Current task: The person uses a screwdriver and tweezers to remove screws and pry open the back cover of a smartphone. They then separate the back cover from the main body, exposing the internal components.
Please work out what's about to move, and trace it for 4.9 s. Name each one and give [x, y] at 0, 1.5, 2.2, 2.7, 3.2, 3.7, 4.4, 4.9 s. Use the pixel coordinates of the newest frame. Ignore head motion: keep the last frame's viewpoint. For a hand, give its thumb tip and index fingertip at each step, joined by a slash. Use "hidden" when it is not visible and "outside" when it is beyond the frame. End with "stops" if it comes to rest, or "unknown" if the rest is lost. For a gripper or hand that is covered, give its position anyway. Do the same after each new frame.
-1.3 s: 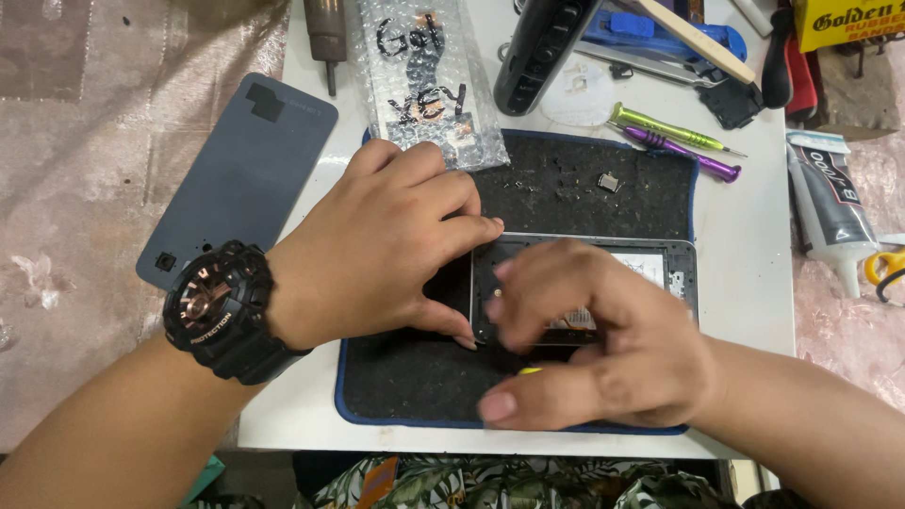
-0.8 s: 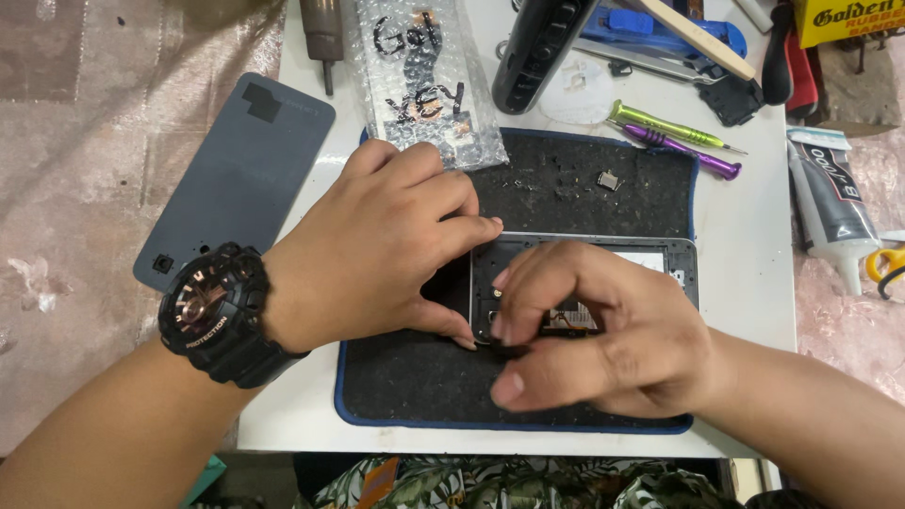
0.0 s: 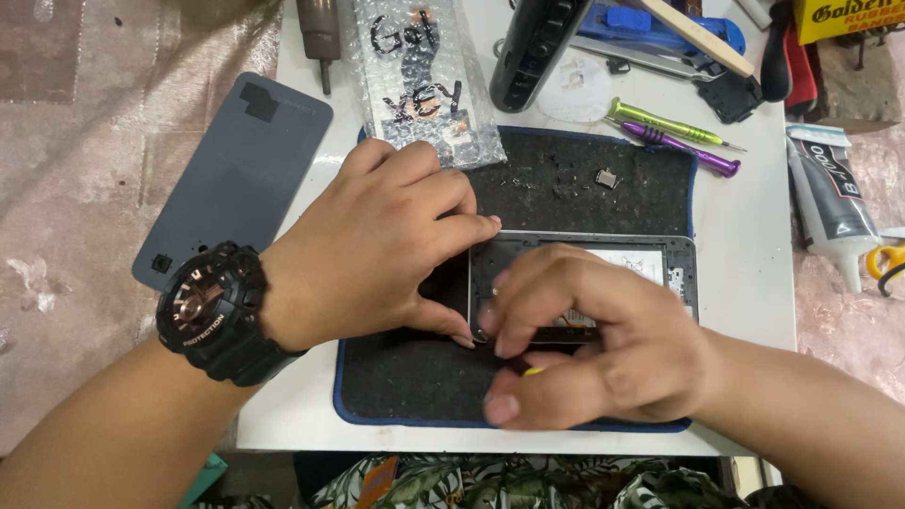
smartphone with exposed internals: [584, 288] [584, 288] [584, 288] [579, 294] [577, 294] [590, 354] [590, 371] [589, 372]
black screwdriver with yellow cap: [523, 366] [817, 163] [719, 123] [671, 196] [676, 204] [708, 207] stops
left hand: [457, 346]/[488, 232] [505, 207]/[501, 195] [483, 367]/[477, 223] [484, 366]/[466, 239] [484, 292]/[479, 268] [463, 365]/[486, 335] [474, 373]/[490, 350] [473, 377]/[492, 354]
right hand: [501, 414]/[500, 411] [737, 174]/outside [682, 147]/[723, 41] [664, 223]/[660, 189] [676, 220]/[678, 185] [890, 71]/[888, 47] [836, 73]/[843, 48] [793, 93]/[793, 77]

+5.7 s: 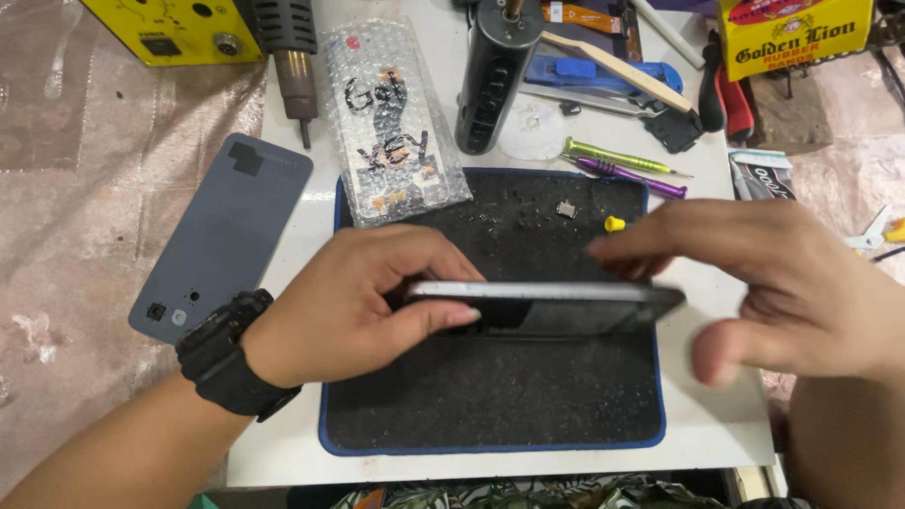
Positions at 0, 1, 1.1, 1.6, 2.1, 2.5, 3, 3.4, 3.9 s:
smartphone with exposed internals: [544, 307] [522, 271] [527, 282] [513, 342] [491, 311] [524, 338] [527, 325] [529, 321] [532, 330]
left hand: [469, 317]/[471, 295] [446, 249]/[442, 249] [453, 318]/[449, 284] [436, 313]/[549, 288] [441, 310]/[539, 297] [445, 401]/[536, 261] [456, 425]/[525, 239] [521, 472]/[526, 243] [533, 462]/[541, 260]
right hand: [710, 366]/[627, 248] [613, 210]/[591, 185] [624, 214]/[607, 187] [592, 304]/[600, 289] [531, 305]/[570, 264] [535, 377]/[535, 381] [532, 389]/[520, 384] [531, 421]/[522, 404] [555, 388]/[539, 374]

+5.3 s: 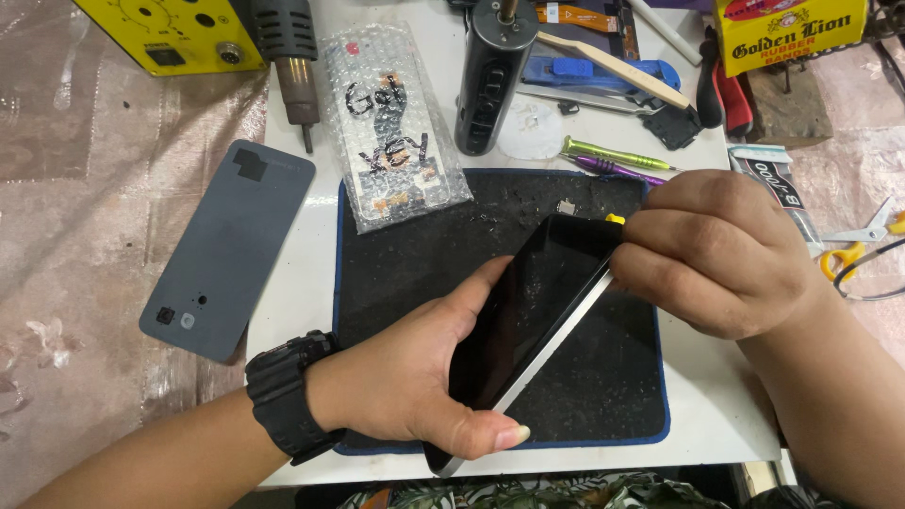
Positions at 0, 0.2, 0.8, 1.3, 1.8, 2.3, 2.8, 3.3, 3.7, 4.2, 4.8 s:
smartphone with exposed internals: [529, 332] [529, 332] [513, 335] [523, 327] [495, 331] [457, 337] [469, 326] [493, 318] [485, 322] [489, 320] [451, 294]
left hand: [523, 437]/[536, 266] [516, 436]/[537, 269] [479, 463]/[520, 257] [492, 435]/[503, 237] [467, 421]/[512, 254] [418, 435]/[542, 249] [400, 420]/[528, 224] [407, 424]/[528, 231] [424, 442]/[519, 214] [401, 431]/[524, 221] [332, 360]/[498, 222]
right hand: [609, 250]/[621, 243] [604, 265]/[624, 248] [550, 422]/[574, 250] [730, 439]/[580, 259] [404, 476]/[419, 335] [422, 457]/[473, 241] [504, 409]/[509, 216] [610, 368]/[535, 201] [578, 464]/[509, 205] [561, 222]/[537, 200] [553, 302]/[539, 219]

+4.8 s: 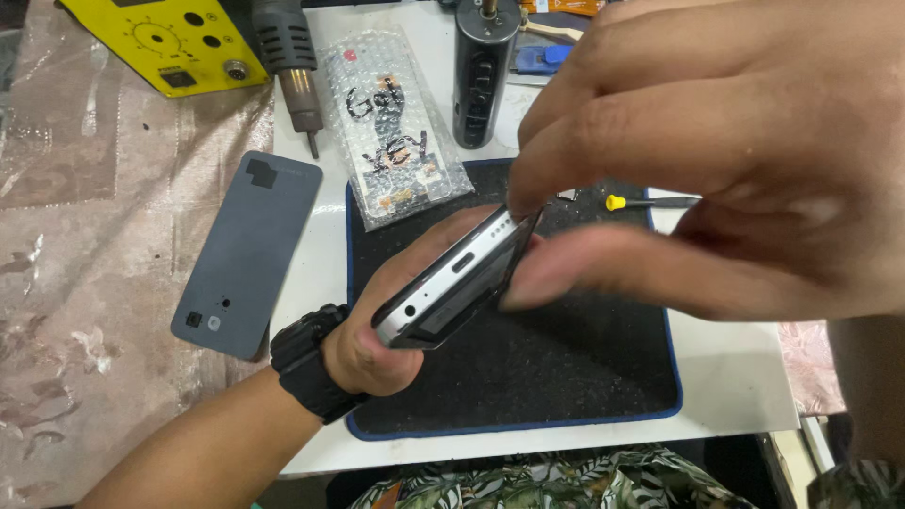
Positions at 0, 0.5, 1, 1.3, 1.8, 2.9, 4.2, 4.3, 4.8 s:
smartphone with exposed internals: [455, 280] [460, 287] [460, 285] [493, 319] [538, 254] [535, 264] [541, 264] [542, 264] [529, 260]
left hand: [345, 346]/[501, 211] [359, 358]/[507, 225] [368, 358]/[499, 219] [406, 390]/[510, 214] [475, 283]/[514, 220] [498, 296]/[530, 257] [488, 300]/[521, 258] [488, 298]/[521, 259] [483, 287]/[519, 238]
right hand: [551, 279]/[533, 201] [537, 260]/[547, 192] [513, 284]/[548, 205] [544, 274]/[567, 206] [515, 301]/[483, 260] [591, 256]/[584, 222] [646, 234]/[665, 194] [649, 235]/[665, 195] [634, 247]/[657, 190]

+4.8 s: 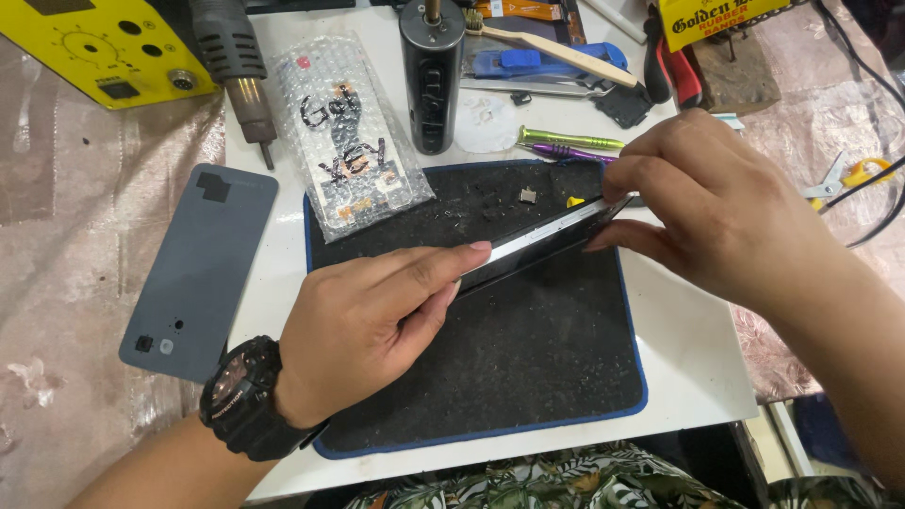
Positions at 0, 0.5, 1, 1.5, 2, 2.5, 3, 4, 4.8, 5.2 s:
smartphone with exposed internals: [495, 264] [501, 264] [503, 262] [493, 252] [485, 265] [395, 343] [409, 314] hidden [411, 355] [405, 332]
left hand: [451, 294]/[483, 243] [454, 301]/[486, 253] [455, 298]/[488, 252] [452, 288]/[475, 229] [469, 352]/[475, 217] [335, 344]/[452, 276] [316, 358]/[478, 259] [316, 367]/[488, 254] [313, 364]/[494, 265] [321, 378]/[478, 258]
right hand: [598, 247]/[616, 190] [608, 234]/[628, 192] [609, 230]/[642, 198] [592, 228]/[628, 176] [545, 232]/[539, 178] [410, 371]/[340, 311] [437, 336]/[429, 254] [322, 379]/[383, 249] [338, 344]/[383, 206] [372, 277]/[438, 193]

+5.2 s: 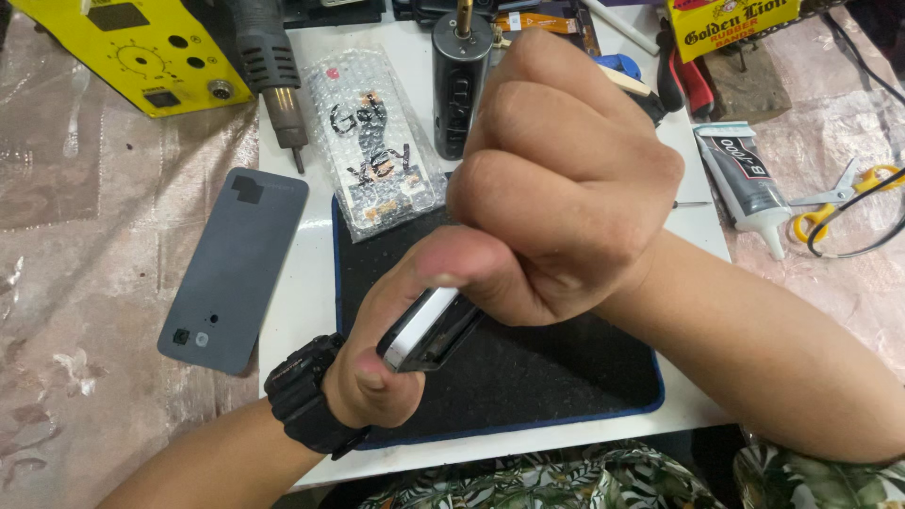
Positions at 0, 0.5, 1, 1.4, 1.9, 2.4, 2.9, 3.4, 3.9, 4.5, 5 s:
smartphone with exposed internals: [433, 324] [444, 302] [449, 286] [452, 282] [454, 283] [457, 305] [414, 262] [413, 266] [423, 277] [421, 272] [429, 277]
black screwdriver with yellow cap: [680, 204] [680, 204] [680, 204] [680, 204] [680, 204] [680, 204] [680, 204] [676, 157] [612, 221] [575, 208] [583, 221]
left hand: [358, 363]/[497, 258] [355, 372]/[475, 229] [350, 349]/[486, 230] [348, 348]/[495, 226] [346, 345]/[495, 196] [371, 364]/[505, 219] [282, 280]/[454, 178] [306, 271]/[417, 142] [307, 273]/[453, 162] [311, 253]/[438, 150] [321, 273]/[453, 156]
right hand: [410, 267]/[466, 192] [458, 178]/[486, 192] [479, 286]/[522, 195] [492, 281]/[527, 194] [500, 275]/[532, 209] [470, 312]/[512, 208] [647, 186]/[638, 164] [655, 179]/[651, 142] [646, 227]/[716, 206] [642, 245]/[662, 224] [596, 300]/[669, 265]

